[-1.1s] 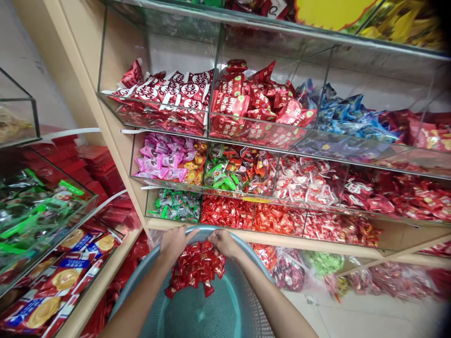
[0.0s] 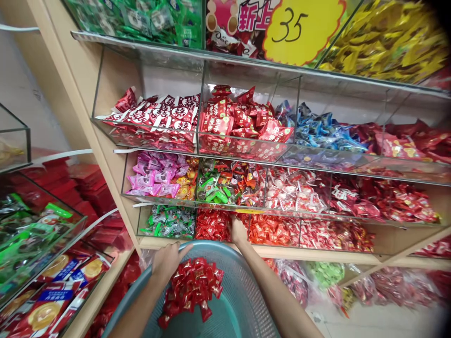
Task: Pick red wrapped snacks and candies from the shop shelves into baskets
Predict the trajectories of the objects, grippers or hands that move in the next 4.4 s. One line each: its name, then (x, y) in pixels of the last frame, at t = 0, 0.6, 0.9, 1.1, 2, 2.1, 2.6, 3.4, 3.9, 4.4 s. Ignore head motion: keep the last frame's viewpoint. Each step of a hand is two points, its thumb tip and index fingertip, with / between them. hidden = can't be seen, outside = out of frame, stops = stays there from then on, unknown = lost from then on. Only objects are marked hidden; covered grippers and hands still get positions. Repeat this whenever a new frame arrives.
teal plastic basket: (194, 305) (197, 322) (197, 324) (197, 325) (197, 325) (197, 325) (193, 315) (196, 301) (196, 311) (196, 320)
right hand: (233, 224)/(231, 218) (236, 228)/(235, 228) (215, 245)/(218, 249) (216, 251)/(219, 256) (217, 255)/(216, 253) (211, 255)/(209, 257) (211, 242)/(213, 248) (229, 230)/(227, 229) (217, 247)/(218, 250) unknown

